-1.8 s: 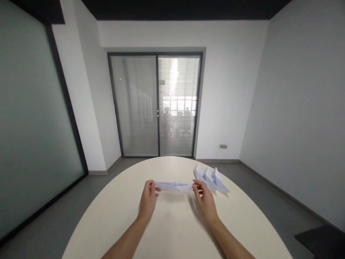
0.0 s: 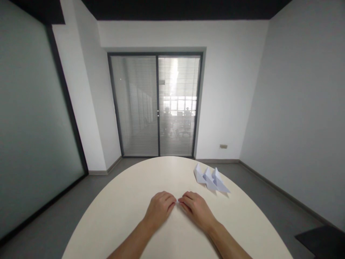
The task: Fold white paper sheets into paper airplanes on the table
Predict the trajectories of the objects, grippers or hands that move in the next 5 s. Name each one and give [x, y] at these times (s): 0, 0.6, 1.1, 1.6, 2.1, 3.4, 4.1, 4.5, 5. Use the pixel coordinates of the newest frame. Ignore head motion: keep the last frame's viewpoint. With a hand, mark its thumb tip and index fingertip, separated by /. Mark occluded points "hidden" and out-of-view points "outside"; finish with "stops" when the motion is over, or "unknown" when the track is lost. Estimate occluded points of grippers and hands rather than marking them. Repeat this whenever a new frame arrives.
left hand: [173, 202]/[177, 203] [174, 204]/[177, 207] [172, 203]/[174, 204] [171, 202]/[175, 203] [167, 202]/[170, 202] [171, 202]/[171, 204] [166, 198]/[169, 198] [168, 199]/[171, 194] [172, 208]/[179, 200]
right hand: [181, 203]/[178, 203] [182, 204]/[178, 205] [184, 202]/[182, 203] [190, 203]/[183, 201] [190, 200]/[185, 199] [185, 201]/[184, 204] [192, 200]/[185, 194] [189, 197]/[185, 194] [188, 199]/[184, 195]

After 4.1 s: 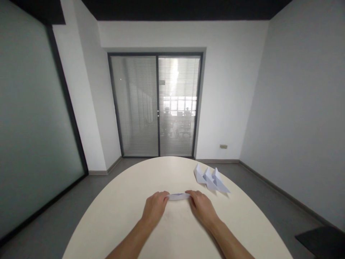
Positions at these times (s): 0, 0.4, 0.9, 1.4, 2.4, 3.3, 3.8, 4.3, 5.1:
white folded paper boat: [178, 196] [179, 199] [181, 201] [178, 199] [179, 198] [179, 188] [182, 187] [179, 187] [191, 181]
left hand: [167, 197]/[169, 197] [169, 198]/[172, 193] [173, 207]/[179, 200] [174, 206]/[182, 201] [171, 206]/[174, 199] [176, 203]/[180, 200] [178, 207]/[183, 206] [176, 211]/[184, 198] [173, 214]/[179, 207]
right hand: [193, 199]/[186, 194] [190, 196]/[186, 193] [189, 198]/[185, 194] [185, 205]/[177, 200] [190, 199]/[184, 196] [185, 207]/[181, 189] [182, 205]/[179, 197] [184, 203]/[181, 199] [199, 190]/[195, 185]

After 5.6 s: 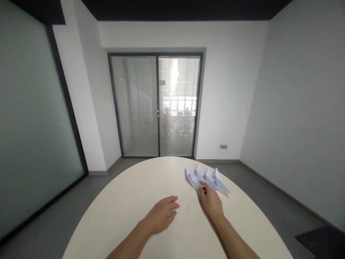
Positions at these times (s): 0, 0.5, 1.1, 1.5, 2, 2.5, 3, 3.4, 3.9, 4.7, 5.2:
white folded paper boat: [192, 180] [194, 180] [195, 178] [195, 178] [195, 178] [193, 176] [193, 180] [193, 180] [192, 181] [176, 191] [173, 191]
left hand: [175, 213]/[180, 208] [175, 211]/[179, 204] [176, 206]/[177, 195] [176, 206]/[177, 195] [176, 206]/[177, 195] [175, 207]/[176, 196] [174, 209]/[175, 198] [174, 208]/[175, 197] [175, 208]/[176, 197] [176, 192]/[175, 186] [174, 193]/[173, 186]
right hand: [201, 188]/[199, 183] [201, 187]/[203, 184] [186, 209]/[182, 195] [185, 209]/[182, 195] [186, 209]/[182, 196] [195, 193]/[190, 184] [202, 190]/[200, 189] [199, 192]/[197, 186] [195, 191]/[193, 190] [186, 201]/[181, 197] [188, 197]/[184, 193]

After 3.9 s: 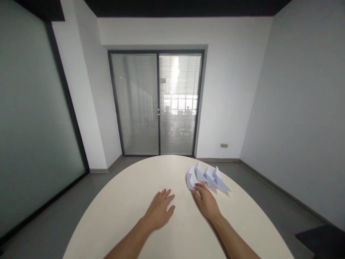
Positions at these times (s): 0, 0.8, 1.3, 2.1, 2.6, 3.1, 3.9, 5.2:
white folded paper boat: [191, 179] [175, 190] [172, 190] [174, 192] [175, 193] [176, 195] [177, 193] [177, 192]
left hand: [174, 206]/[175, 195] [175, 191]/[174, 184] [173, 191]/[172, 184] [164, 188]/[156, 174] [162, 190]/[166, 187] [164, 192]/[167, 194] [163, 188]/[164, 190] [159, 185]/[159, 188]
right hand: [194, 190]/[192, 189] [185, 199]/[180, 195] [187, 195]/[183, 191] [187, 195]/[185, 196] [191, 190]/[190, 193] [191, 192]/[190, 195] [192, 189]/[192, 193] [196, 185]/[196, 187]

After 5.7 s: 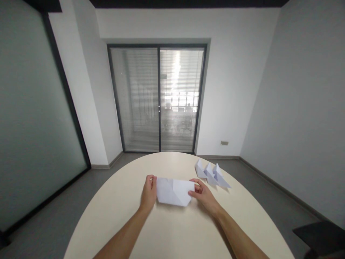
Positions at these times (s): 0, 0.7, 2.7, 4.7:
white folded paper boat: [175, 192] [177, 192] [179, 191] [188, 186]
left hand: [156, 177]/[156, 179] [164, 193]/[167, 181] [163, 177]/[161, 179] [174, 187]/[171, 185]
right hand: [189, 191]/[190, 185] [190, 192]/[184, 189] [199, 178]/[199, 180] [198, 177]/[195, 172]

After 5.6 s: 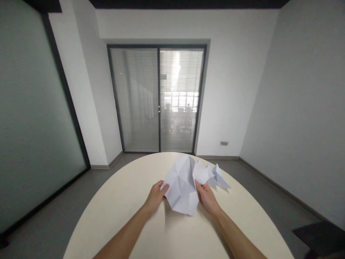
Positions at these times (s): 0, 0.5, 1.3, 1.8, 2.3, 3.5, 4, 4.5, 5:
white folded paper boat: [184, 185] [184, 186] [182, 194] [179, 182] [174, 180] [159, 205] [162, 216] stops
white folded paper boat: [198, 162] [198, 162] [198, 162] [198, 162] hidden [200, 173] [182, 182] [175, 193] [192, 190]
left hand: [171, 185]/[170, 187] [184, 201]/[183, 192] [172, 188]/[171, 184] [162, 179]/[162, 178] [145, 175]/[147, 174] [166, 200]/[170, 194] [171, 189]/[171, 181] [169, 189]/[172, 194] [176, 194]/[176, 197]
right hand: [195, 181]/[189, 178] [191, 182]/[187, 177] [193, 184]/[191, 186] [193, 183]/[191, 177] [197, 180]/[197, 176] [203, 188]/[198, 183] [182, 206]/[168, 201] [181, 195]/[175, 192] [178, 195]/[178, 193]

